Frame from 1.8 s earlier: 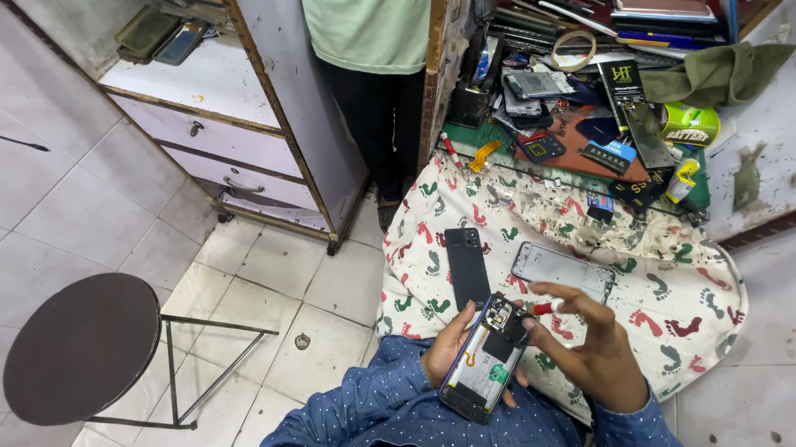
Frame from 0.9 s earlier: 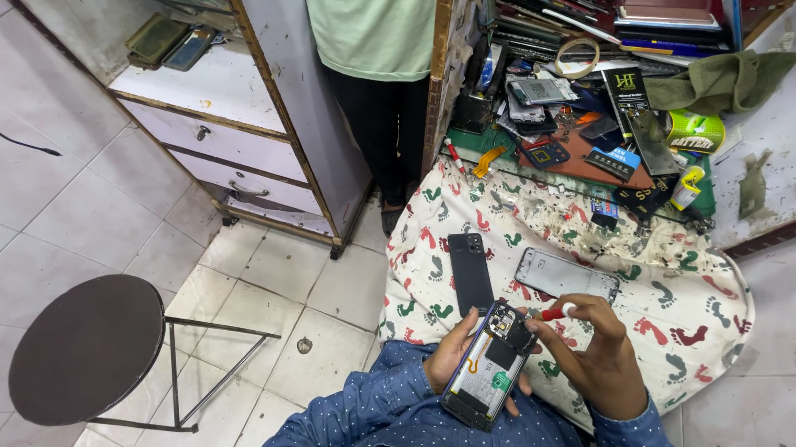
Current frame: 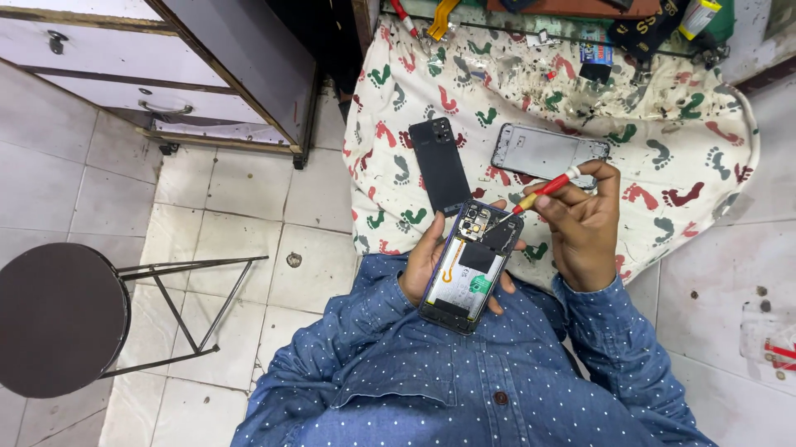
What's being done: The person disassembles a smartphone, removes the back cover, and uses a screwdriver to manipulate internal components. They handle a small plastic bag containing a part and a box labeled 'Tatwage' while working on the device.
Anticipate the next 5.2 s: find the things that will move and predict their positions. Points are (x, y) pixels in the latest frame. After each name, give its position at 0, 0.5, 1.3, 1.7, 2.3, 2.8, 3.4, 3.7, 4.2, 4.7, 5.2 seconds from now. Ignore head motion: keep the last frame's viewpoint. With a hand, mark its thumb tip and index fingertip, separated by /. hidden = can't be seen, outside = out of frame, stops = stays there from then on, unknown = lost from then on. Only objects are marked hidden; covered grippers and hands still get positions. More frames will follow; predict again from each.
opened blue smartphone: (470, 266) (472, 268) (452, 234) (450, 236) (440, 238) (433, 231) (433, 242) (452, 252) stops
red and yellow screwdriver: (540, 194) (607, 188) (509, 227) (507, 225) (505, 221) (494, 240) (494, 240) hidden hidden hidden hidden
left hand: (437, 208)/(502, 203) (437, 211)/(502, 206) (394, 174)/(477, 157) (374, 172)/(477, 147) (400, 182)/(462, 155) (396, 187)/(442, 153) (407, 216)/(436, 156) (452, 230)/(451, 176) (469, 237)/(453, 184) (467, 234)/(447, 184) (467, 227)/(450, 186)
right hand: (547, 197)/(582, 167) (616, 185)/(656, 173) (505, 227)/(507, 209) (508, 225)/(507, 207) (508, 221)/(509, 205) (502, 249)/(565, 224) (469, 287)/(476, 251) (465, 270)/(470, 226) (472, 260)/(480, 207) (474, 250)/(477, 202) (471, 251)/(477, 205)

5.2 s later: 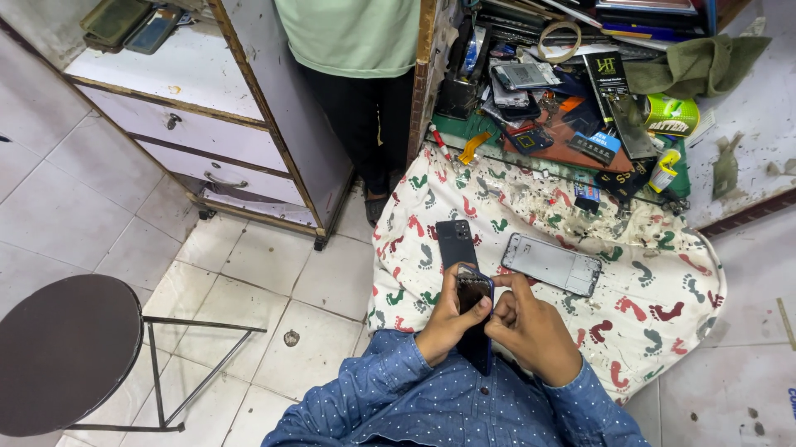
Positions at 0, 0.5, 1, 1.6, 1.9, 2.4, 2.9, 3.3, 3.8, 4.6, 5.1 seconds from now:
opened blue smartphone: (474, 319) (473, 319) (476, 322) (476, 319) (475, 319) (480, 323) (483, 322) (487, 322) (489, 326) stops
left hand: (488, 301)/(473, 267) (487, 301)/(474, 269) (489, 303)/(474, 269) (487, 298)/(474, 266) (478, 289)/(472, 266) (478, 290)/(481, 271) (473, 287)/(481, 275) (488, 300)/(486, 276) stops
right hand: (490, 323)/(497, 284) (492, 326)/(492, 281) (493, 328)/(496, 285) (488, 326)/(499, 283) (485, 324)/(499, 276) (499, 316)/(495, 273) (500, 314)/(496, 276) (514, 310)/(502, 281) (518, 310)/(507, 288) (502, 337)/(496, 286) (504, 341)/(496, 286)

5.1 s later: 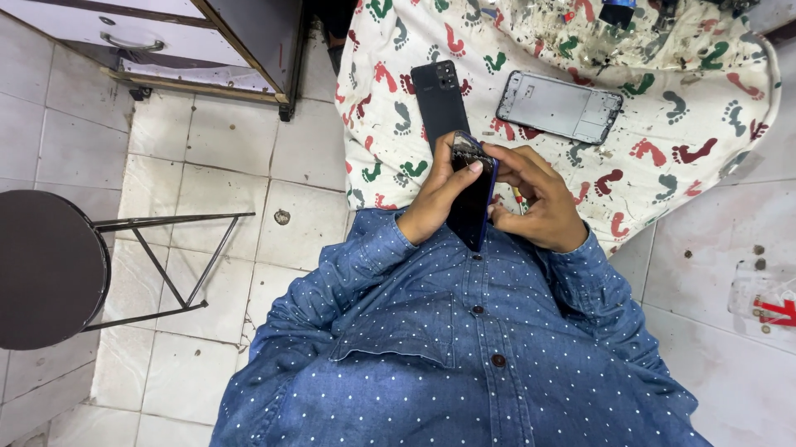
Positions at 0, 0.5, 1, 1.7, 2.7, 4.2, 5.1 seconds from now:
opened blue smartphone: (470, 199) (471, 196) (470, 196) (471, 187) (450, 176) (435, 175) (562, 187)
left hand: (474, 166)/(471, 137) (473, 163)/(467, 136) (474, 164)/(469, 139) (470, 155)/(461, 137) (429, 119)/(455, 148) (421, 159)/(433, 139) (502, 188)/(515, 181)
right hand: (495, 211)/(485, 146) (490, 212)/(486, 142) (486, 216)/(489, 146) (494, 169)/(495, 136) (494, 18)/outside (530, 116)/(529, 103) (592, 164)/(609, 151)

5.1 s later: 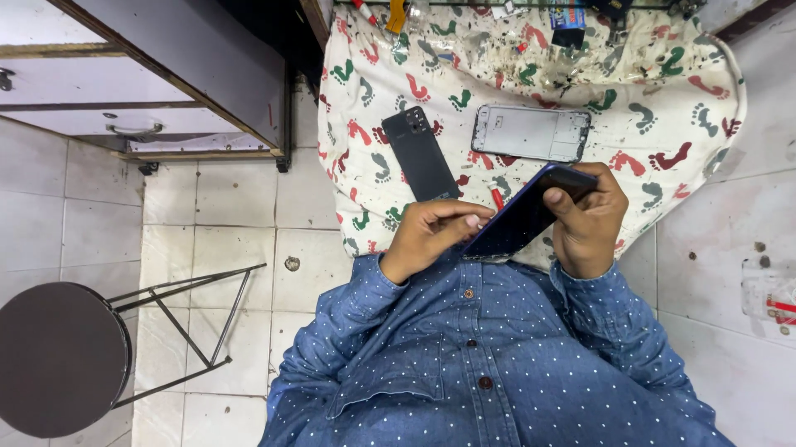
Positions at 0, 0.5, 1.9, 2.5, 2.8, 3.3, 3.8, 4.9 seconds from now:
opened blue smartphone: (529, 214) (519, 212) (502, 226) (495, 234) (493, 237) (489, 245) stops
left hand: (472, 222)/(485, 213) (476, 235)/(491, 215) (471, 237)/(474, 230) (465, 210)/(469, 179) (463, 205)/(471, 180) (453, 205)/(467, 191) (461, 207)/(476, 191) (455, 206)/(466, 203)
right hand: (551, 189)/(566, 174) (543, 176)/(546, 164) (508, 188)/(515, 170) (488, 202)/(497, 180) (484, 208)/(494, 183) (480, 217)/(491, 192) (484, 218)/(495, 192) (477, 226)/(491, 201)

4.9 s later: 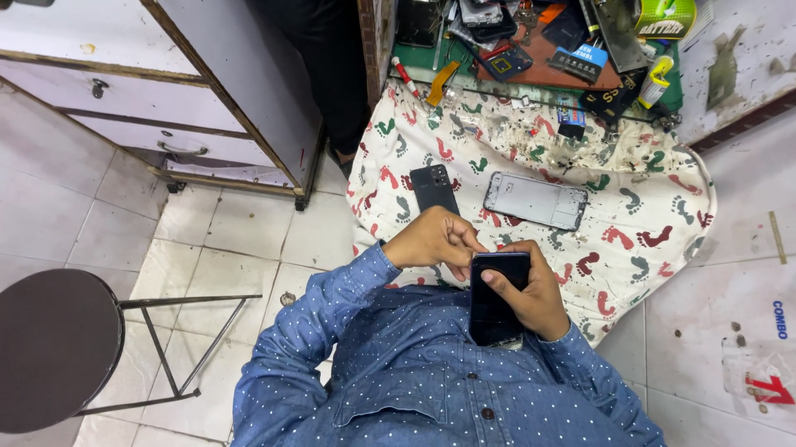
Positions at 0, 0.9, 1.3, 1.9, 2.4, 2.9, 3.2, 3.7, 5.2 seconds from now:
opened blue smartphone: (499, 299) (511, 270) (495, 292) (495, 307) (511, 245) (492, 252) (503, 264) (529, 277) (521, 285)
left hand: (471, 255)/(480, 255) (497, 299)/(530, 234) (459, 304)/(526, 278) (454, 315)/(525, 303) (459, 246)/(465, 242) (451, 238)/(446, 247) (457, 244)/(460, 244) (443, 231)/(438, 243) (424, 227)/(424, 231)
right hand: (488, 276)/(502, 257) (535, 263)/(545, 261) (540, 292)/(527, 283) (536, 320)/(511, 293) (538, 275)/(527, 252) (520, 283)/(513, 257) (530, 291)/(521, 266) (566, 300)/(562, 274) (553, 293)/(559, 258)

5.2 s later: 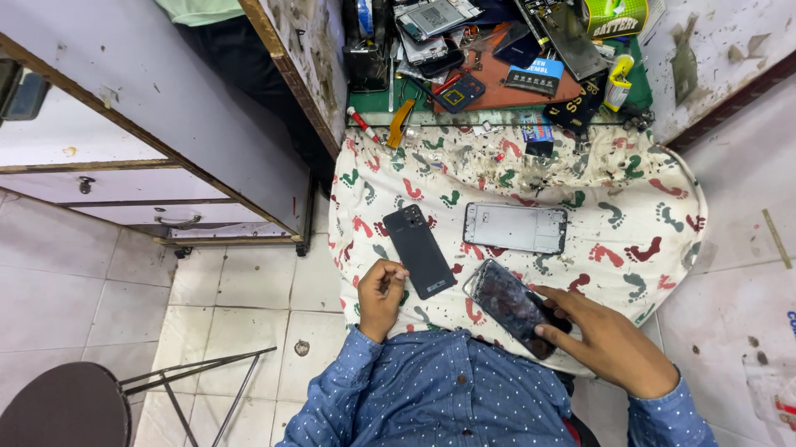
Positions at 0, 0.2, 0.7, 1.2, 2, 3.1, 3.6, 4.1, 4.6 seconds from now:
silver phone part with battery: (435, 16) (435, 16) (435, 16) (435, 16) (427, 18) (425, 34) (434, 30) (442, 26) (451, 22)
left hand: (402, 272)/(402, 275) (402, 273)/(404, 274) (414, 286)/(408, 286) (411, 288)/(410, 285) (409, 285)/(411, 285) (411, 279)/(411, 279) (412, 283)/(410, 280) (408, 282)/(406, 281) (406, 278)/(404, 278)
right hand: (535, 327)/(539, 286) (530, 310)/(529, 267) (508, 220)/(496, 178) (491, 159)/(486, 112) (432, 8)/outside (406, 51)/(411, 11) outside outside outside

